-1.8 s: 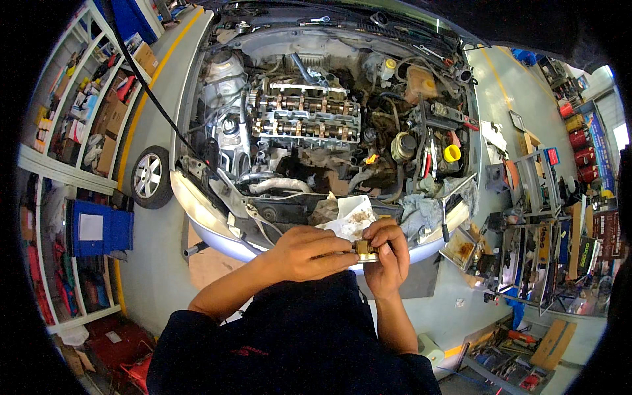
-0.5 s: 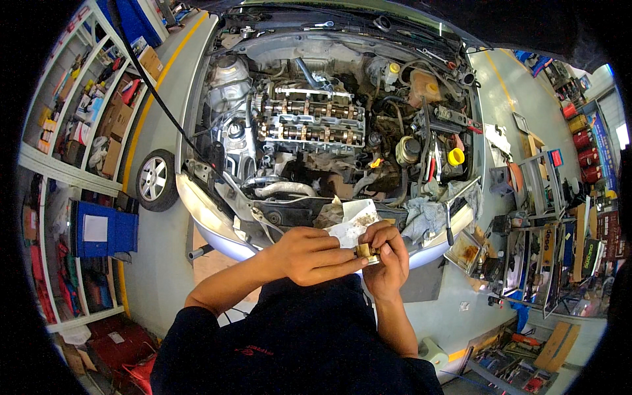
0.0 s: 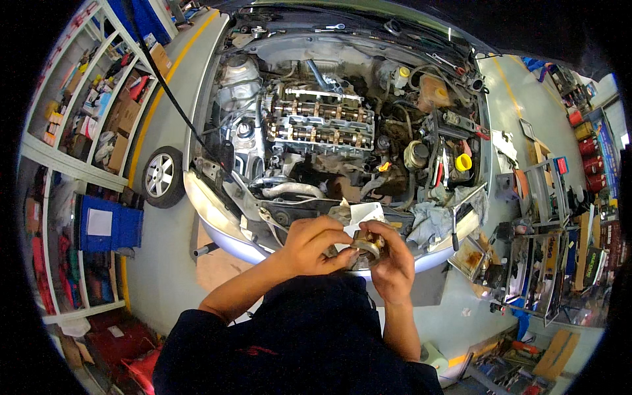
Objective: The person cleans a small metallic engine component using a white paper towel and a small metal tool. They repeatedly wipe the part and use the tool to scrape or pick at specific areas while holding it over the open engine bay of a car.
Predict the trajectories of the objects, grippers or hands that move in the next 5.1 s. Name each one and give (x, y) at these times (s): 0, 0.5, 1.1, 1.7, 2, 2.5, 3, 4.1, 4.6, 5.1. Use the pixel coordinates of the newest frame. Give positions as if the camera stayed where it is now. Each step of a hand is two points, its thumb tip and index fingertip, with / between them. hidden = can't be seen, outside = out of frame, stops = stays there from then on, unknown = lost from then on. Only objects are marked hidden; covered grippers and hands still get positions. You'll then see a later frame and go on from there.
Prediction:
small brass and silver engine component: (365, 250) (355, 243) (358, 241) (360, 240) (362, 243) (339, 230) (331, 231) (356, 237) (363, 239) (358, 236)
left hand: (351, 250)/(346, 240) (339, 230)/(337, 221) (346, 243)/(340, 239) (343, 245)/(341, 238) (342, 242)/(340, 235) (321, 227)/(318, 222) (313, 227)/(311, 221) (336, 230)/(337, 226) (347, 234)/(342, 226) (340, 232)/(337, 225)
right hand: (380, 265)/(372, 226) (341, 261)/(361, 222) (347, 258)/(365, 223) (352, 256)/(373, 227) (351, 256)/(375, 231) (339, 250)/(361, 226) (335, 250)/(353, 230) (354, 249)/(377, 228) (355, 251)/(377, 233) (352, 248)/(373, 231)

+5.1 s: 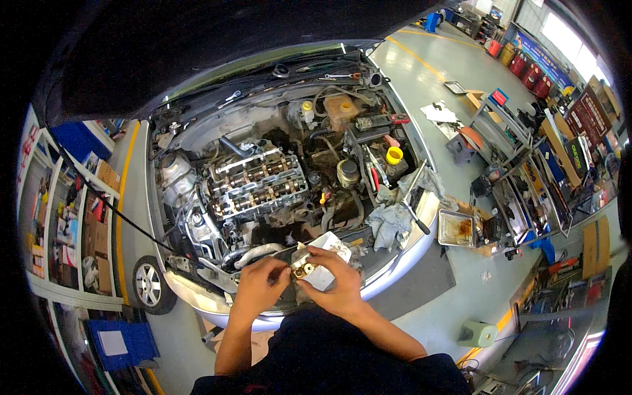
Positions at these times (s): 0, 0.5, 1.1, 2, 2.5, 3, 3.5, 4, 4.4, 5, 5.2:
small brass and silver engine component: (303, 269) (302, 271) (309, 273) (310, 281) (316, 287) (288, 341) outside outside outside outside outside
left hand: (288, 272)/(284, 268) (285, 273)/(282, 271) (293, 275)/(288, 272) (291, 286)/(288, 281) (294, 314)/(291, 310) (293, 370)/(289, 369) outside outside outside outside outside
right hand: (303, 281)/(311, 259) (302, 283)/(311, 264) (309, 286)/(319, 264) (310, 293)/(320, 273) (316, 297)/(318, 268) (291, 344)/(287, 335) outside outside outside outside outside

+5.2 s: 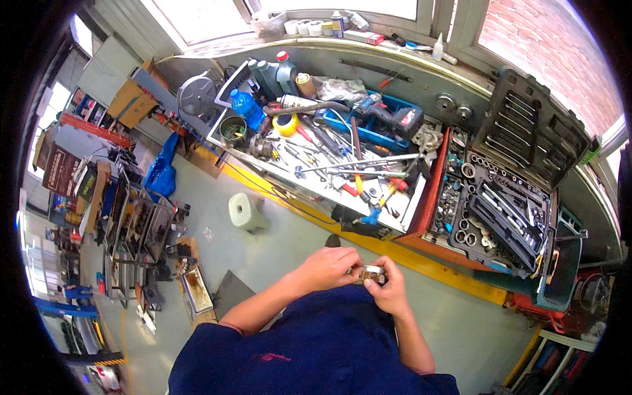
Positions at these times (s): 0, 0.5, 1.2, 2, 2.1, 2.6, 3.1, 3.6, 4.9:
small brass and silver engine component: (372, 276) (345, 230) (336, 219) (341, 222) (341, 224) (335, 227) (339, 228) (352, 224) (340, 225)
left hand: (358, 273)/(355, 267) (327, 222)/(336, 217) (319, 215)/(322, 208) (324, 214)/(332, 209) (324, 216)/(331, 211) (319, 221)/(325, 216) (322, 221)/(327, 213) (338, 211)/(338, 210) (335, 215)/(331, 214)
right hand: (364, 279)/(372, 270) (346, 233)/(349, 228) (332, 224)/(336, 219) (336, 226)/(341, 221) (335, 228)/(340, 222) (329, 233)/(333, 225) (334, 231)/(340, 226) (339, 228)/(354, 219) (327, 226)/(342, 218)

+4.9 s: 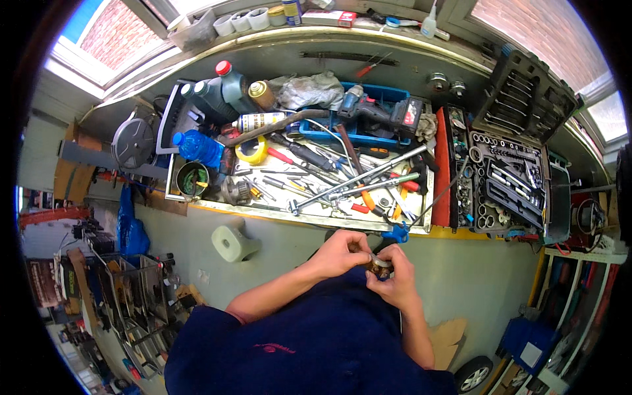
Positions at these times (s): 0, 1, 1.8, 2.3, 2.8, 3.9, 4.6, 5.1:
small brass and silver engine component: (380, 268) (379, 262) (396, 254) (401, 255) (418, 270) outside outside outside
thin metal pick tool: hidden hidden (282, 199) (374, 248) (401, 256) outside outside hidden
left hand: (369, 258)/(365, 258) (297, 193)/(298, 186) (281, 203)/(288, 195) (356, 251)/(370, 243) (387, 260)/(405, 250) outside outside outside
right hand: (367, 273)/(381, 261) (368, 267)/(381, 256) (387, 263)/(397, 249) (388, 263)/(400, 244) (406, 272)/(423, 262) outside outside outside

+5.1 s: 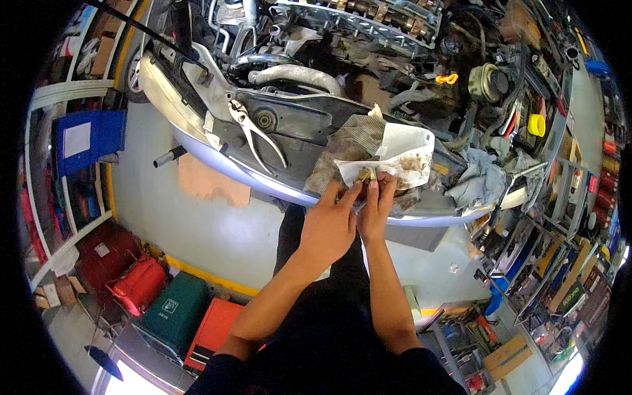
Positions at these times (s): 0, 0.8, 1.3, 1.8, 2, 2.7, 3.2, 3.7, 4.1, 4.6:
left hand: (349, 211)/(358, 185) (364, 209)/(362, 181) (371, 203)/(363, 182) (370, 211)/(364, 185) (370, 223)/(368, 190) (371, 213)/(366, 186) (370, 211)/(365, 187) stops

